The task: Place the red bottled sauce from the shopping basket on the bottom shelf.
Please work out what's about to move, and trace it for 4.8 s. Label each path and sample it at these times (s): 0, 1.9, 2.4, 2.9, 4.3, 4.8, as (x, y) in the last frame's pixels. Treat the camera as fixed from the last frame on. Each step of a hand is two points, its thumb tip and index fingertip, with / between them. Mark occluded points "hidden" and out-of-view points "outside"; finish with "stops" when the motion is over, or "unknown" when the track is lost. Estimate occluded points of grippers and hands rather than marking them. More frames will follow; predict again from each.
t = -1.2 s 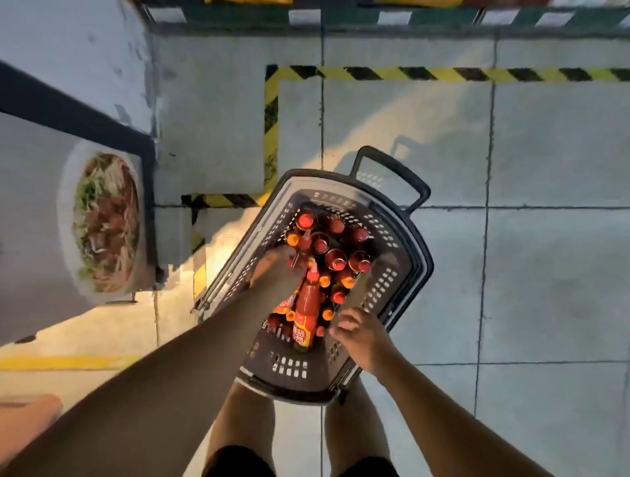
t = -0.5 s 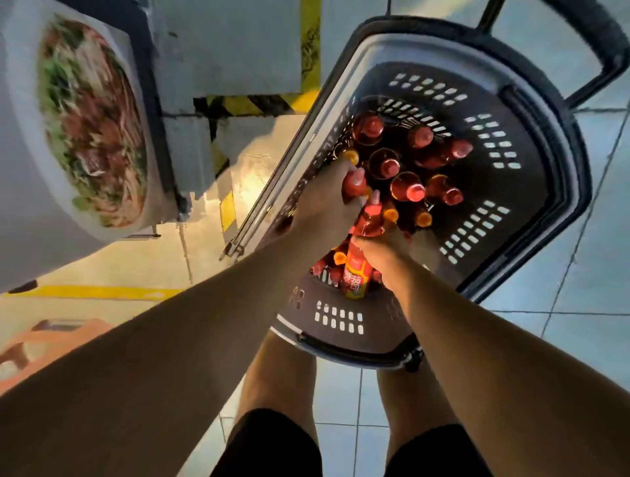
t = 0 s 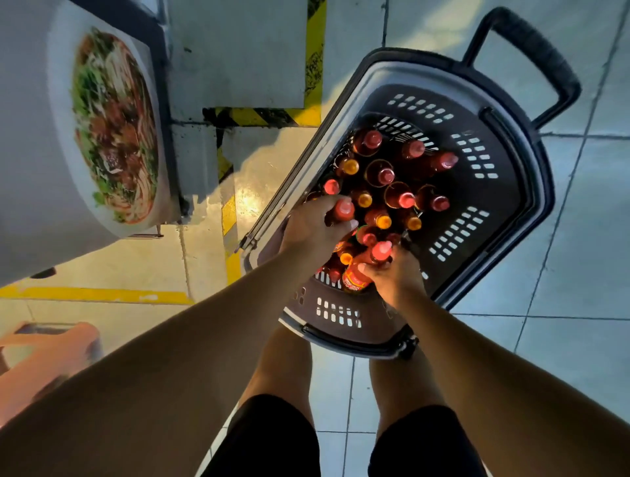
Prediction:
red sauce bottle: (340, 214) hidden outside outside outside outside
red sauce bottle: (365, 267) outside outside outside outside (3, 275)
right hand: (358, 267)/(374, 252) outside unknown

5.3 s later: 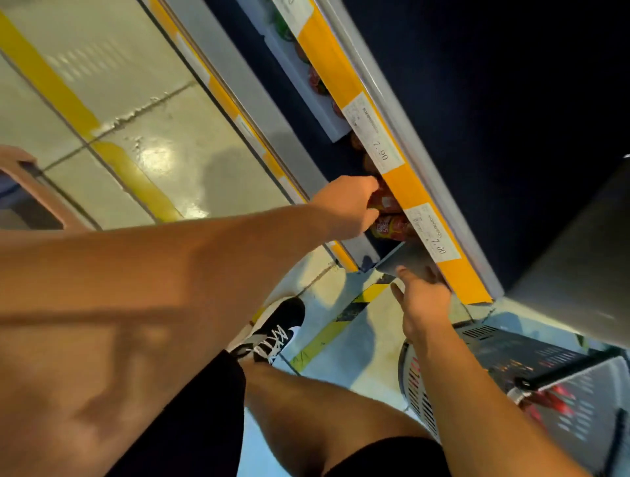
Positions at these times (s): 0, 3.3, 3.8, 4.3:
red sauce bottle: hidden outside outside (573, 386)
red sauce bottle: hidden (587, 415) (587, 415) (557, 400)
left hand: (372, 210)/(369, 204) outside unknown
right hand: (398, 266)/(411, 258) outside (594, 449)/(587, 422) (549, 412)/(553, 387)

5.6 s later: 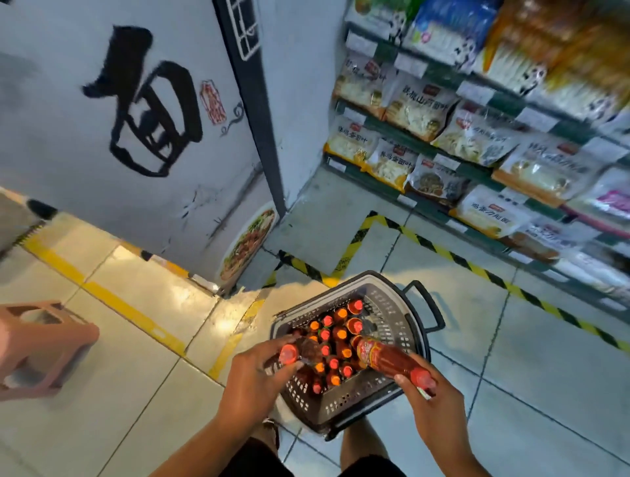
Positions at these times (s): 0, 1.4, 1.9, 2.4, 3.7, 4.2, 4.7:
red sauce bottle: (304, 351) hidden outside outside (106, 272) (165, 252) (176, 251)
red sauce bottle: (389, 360) hidden hidden outside (144, 283) (180, 276) (187, 272)

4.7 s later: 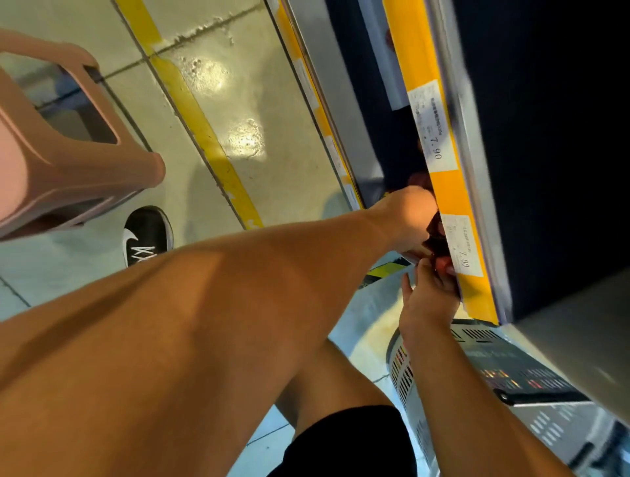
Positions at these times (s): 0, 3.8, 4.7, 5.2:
left hand: (426, 226)/(427, 215) outside (534, 446)/(529, 436) (509, 421)/(509, 411)
right hand: (421, 265)/(426, 261) outside (544, 476)/(541, 462) (505, 432)/(506, 416)

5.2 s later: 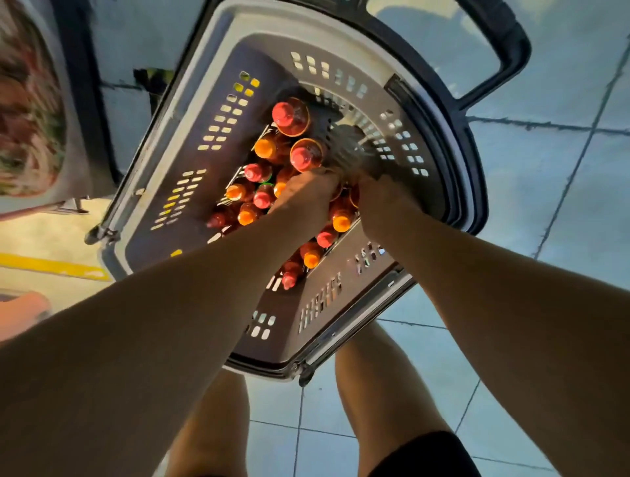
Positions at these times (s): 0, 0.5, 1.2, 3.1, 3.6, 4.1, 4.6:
red sauce bottle: (336, 187) (288, 209) outside hidden hidden hidden outside
red sauce bottle: (356, 195) (357, 188) outside hidden hidden hidden outside
left hand: (331, 192)/(346, 174) (259, 232)/(265, 198) outside unknown
right hand: (371, 202)/(370, 178) (373, 194)/(374, 199) outside unknown

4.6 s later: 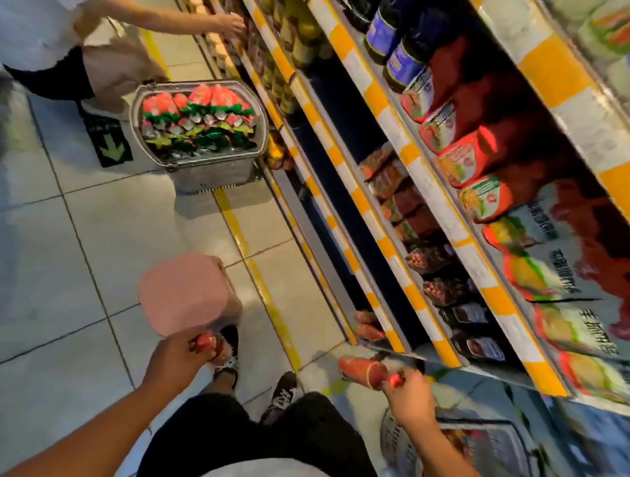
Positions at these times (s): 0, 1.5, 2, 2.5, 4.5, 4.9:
red sauce bottle: (213, 347) (346, 274) (349, 274) (351, 275) hidden hidden
red sauce bottle: (367, 373) hidden hidden (356, 288) hidden hidden
left hand: (215, 355)/(215, 339) (347, 281)/(346, 278) unknown

